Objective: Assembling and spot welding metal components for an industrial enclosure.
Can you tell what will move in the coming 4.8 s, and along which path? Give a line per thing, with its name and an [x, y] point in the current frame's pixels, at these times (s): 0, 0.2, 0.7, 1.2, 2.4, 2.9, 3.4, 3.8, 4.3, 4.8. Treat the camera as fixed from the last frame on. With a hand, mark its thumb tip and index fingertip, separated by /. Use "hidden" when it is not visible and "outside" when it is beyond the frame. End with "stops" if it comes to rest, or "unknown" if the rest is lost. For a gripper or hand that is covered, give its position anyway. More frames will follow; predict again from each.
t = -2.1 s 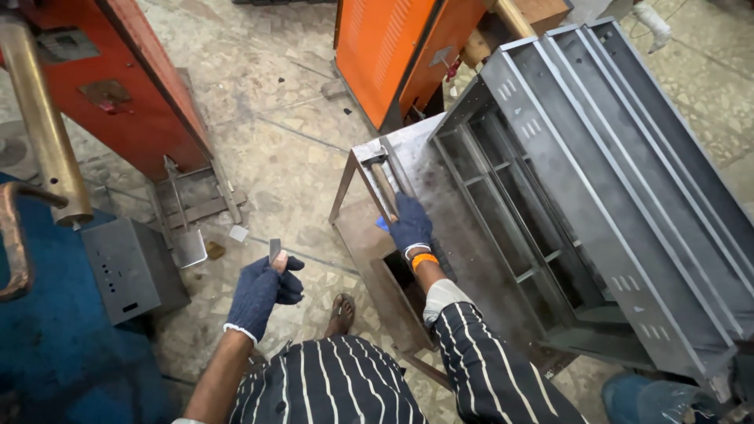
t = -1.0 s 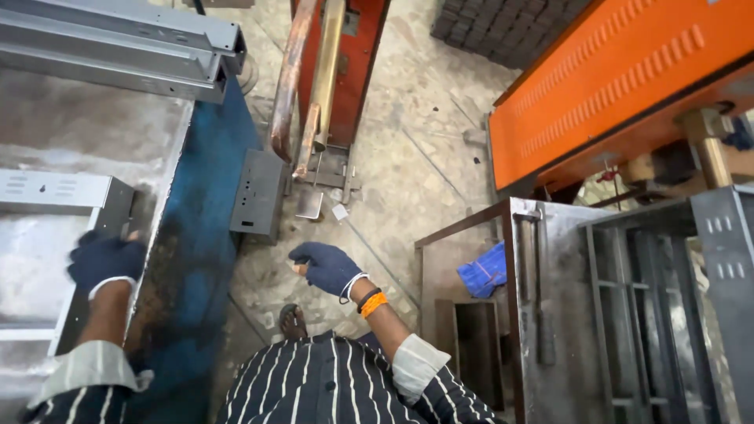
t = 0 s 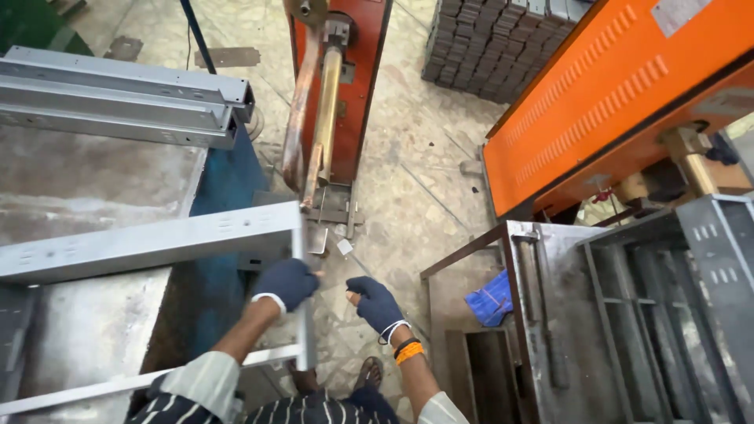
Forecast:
grey sheet-metal enclosure frame: [147, 306] [217, 314] [424, 326] [424, 331] [327, 282] [324, 270] [324, 264] stops
small flat metal strip: [316, 266] [392, 280] [400, 296] [387, 343] [290, 263] [284, 191] hidden hidden hidden [299, 187]
left hand: [323, 276]/[306, 289] [404, 290]/[381, 300] [411, 300]/[402, 334] [400, 345]/[403, 362] [293, 273]/[308, 274] [286, 195]/[289, 183] [320, 197]/[313, 177] [322, 195]/[316, 178] [325, 196]/[319, 177] [324, 196]/[284, 146]
right hand: [349, 294]/[348, 283] [392, 280]/[380, 273] [422, 284]/[404, 264] [403, 288]/[376, 267] [327, 274]/[349, 198] [331, 271]/[351, 198] [330, 266]/[352, 197] stops

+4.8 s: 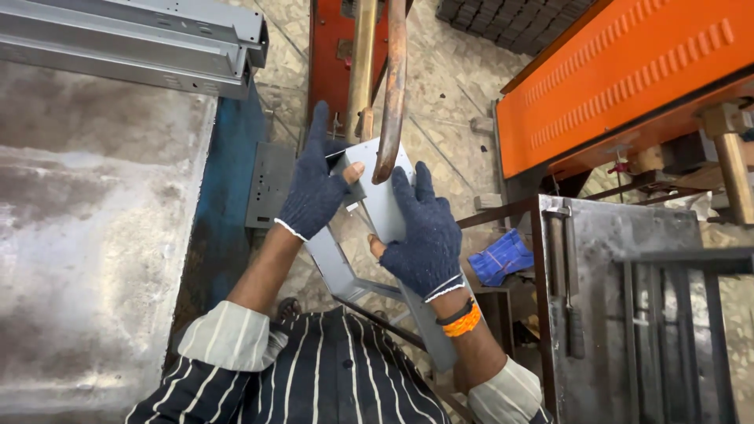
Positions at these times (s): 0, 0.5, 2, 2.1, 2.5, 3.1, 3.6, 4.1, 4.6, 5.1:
left hand: [367, 167]/[316, 104] [360, 166]/[363, 139] [340, 159]/[349, 143] [343, 159]/[351, 144] [346, 161]/[356, 148] [350, 201]/[346, 145] [370, 198]/[350, 149] [367, 203]/[349, 151] [371, 186]/[346, 140] [363, 182]/[338, 142]
right hand: [373, 240]/[399, 170] [375, 243]/[399, 168] [369, 244]/[380, 173] [370, 243]/[380, 174] [370, 246]/[381, 181] [374, 251]/[385, 181] [375, 249]/[387, 179] [375, 252]/[385, 183] [368, 240]/[382, 173] [365, 236]/[377, 171]

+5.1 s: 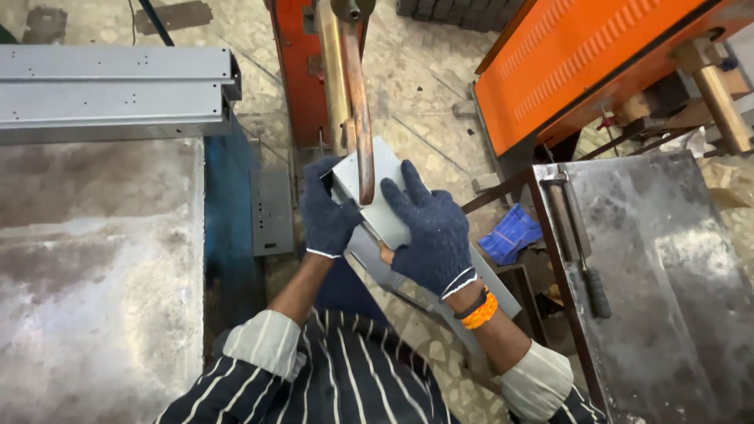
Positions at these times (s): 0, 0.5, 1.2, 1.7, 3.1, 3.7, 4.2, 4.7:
grey sheet-metal enclosure frame: [403, 245] [431, 234] [439, 222] [437, 224] [411, 261] [384, 263] [456, 311] [484, 289]
small flat metal strip: hidden hidden hidden hidden hidden hidden [372, 254] [372, 219]
left hand: [369, 195]/[336, 162] [390, 218]/[349, 174] [397, 218]/[351, 182] [395, 214]/[351, 176] [374, 219]/[353, 178] [363, 250]/[342, 203] [365, 273]/[368, 249] [377, 232]/[379, 234]
right hand: [385, 247]/[382, 183] [415, 249]/[401, 188] [429, 240]/[401, 184] [428, 244]/[402, 185] [394, 263]/[399, 196] [371, 278]/[423, 207] [420, 304]/[455, 230] [490, 315]/[540, 232]

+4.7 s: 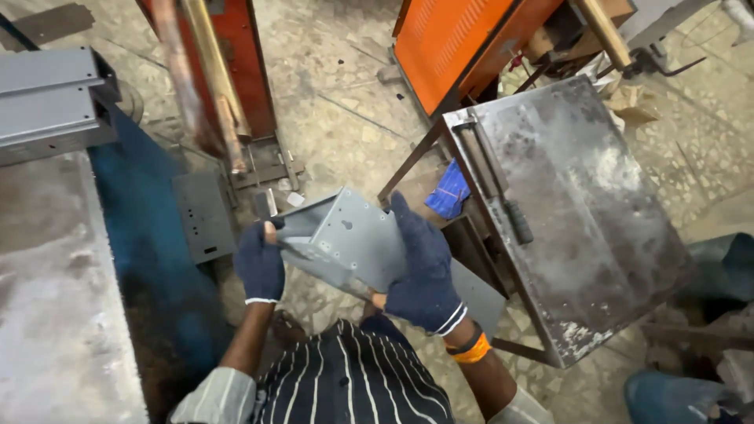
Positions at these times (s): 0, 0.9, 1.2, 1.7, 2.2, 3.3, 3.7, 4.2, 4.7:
grey sheet-metal enclosure frame: [377, 261] [301, 251] [291, 267] [292, 256] [295, 257] [295, 279] [298, 280] [310, 270] [307, 270]
small flat metal strip: [264, 212] [241, 207] [251, 211] [267, 194] [277, 192] [260, 224] [296, 228] [290, 233] [288, 225]
hammer with wooden handle: [477, 159] [455, 154] [450, 153] [461, 191] [455, 192] [455, 153] [472, 165] stops
left hand: [270, 224]/[278, 226] [259, 220]/[269, 228] [267, 222]/[271, 233] [272, 208]/[274, 216] [278, 206]/[277, 206] [261, 237]/[260, 239] [296, 231]/[291, 223] [293, 242]/[294, 241] [295, 242]/[290, 228]
right hand: [374, 287]/[400, 196] [453, 180]/[461, 160] [450, 172]/[458, 165] [458, 205]/[450, 195] [452, 206]/[449, 191] [458, 169]/[456, 151] [363, 226]/[347, 211] [376, 247]/[379, 239] [393, 238]/[401, 218]

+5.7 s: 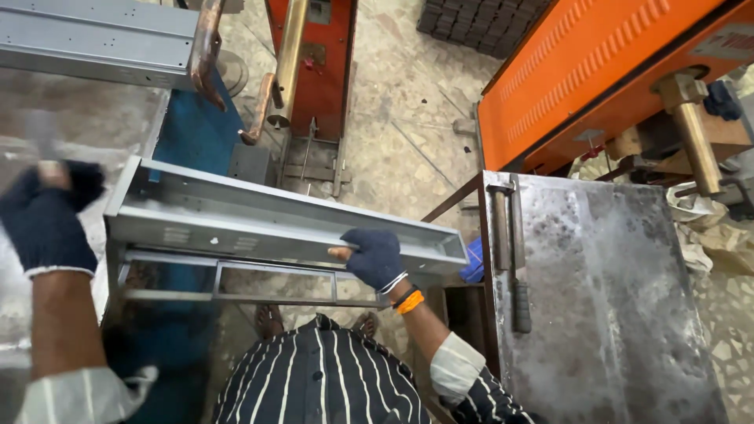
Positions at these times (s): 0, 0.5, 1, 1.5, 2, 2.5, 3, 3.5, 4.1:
grey sheet-metal enclosure frame: [277, 245] [295, 262] [216, 315] [200, 271] [195, 226] [211, 217] [207, 216] [201, 226] [208, 224]
small flat metal strip: [45, 144] [197, 186] [222, 204] [195, 174] [197, 119] [192, 108] [184, 114] [218, 206] [292, 153]
left hand: [54, 162]/[79, 165] [189, 200]/[195, 213] [219, 216]/[230, 231] [185, 188]/[202, 212] [185, 132]/[197, 163] [183, 121]/[197, 144] [177, 127]/[199, 146] [208, 211]/[212, 195] [226, 160]/[209, 127]
right hand: [328, 250]/[342, 241] [351, 263]/[362, 249] [313, 258]/[308, 237] [249, 248]/[276, 180] [237, 207]/[277, 133] [252, 196]/[280, 134] [245, 199]/[279, 135] [213, 217]/[225, 192] [301, 166]/[300, 151]

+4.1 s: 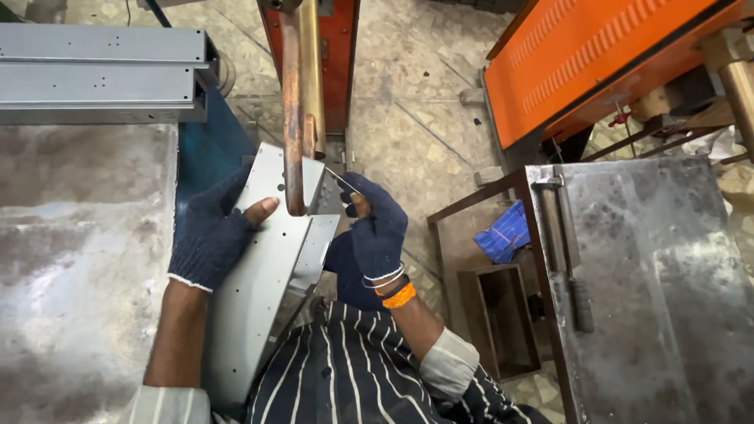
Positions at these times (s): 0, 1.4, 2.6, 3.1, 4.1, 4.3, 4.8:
grey sheet-metal enclosure frame: [269, 273] [270, 276] [264, 292] [264, 294] [268, 290] [272, 292] [265, 293]
left hand: [277, 202]/[247, 165] [281, 202]/[262, 170] [280, 213]/[264, 177] [278, 219]/[258, 187] [287, 220]/[261, 190] stops
right hand: [355, 194]/[350, 178] [311, 220]/[323, 159] [302, 228]/[322, 174] [316, 225]/[317, 175] [330, 196]/[320, 182] [331, 195]/[323, 180] [327, 221]/[328, 178]

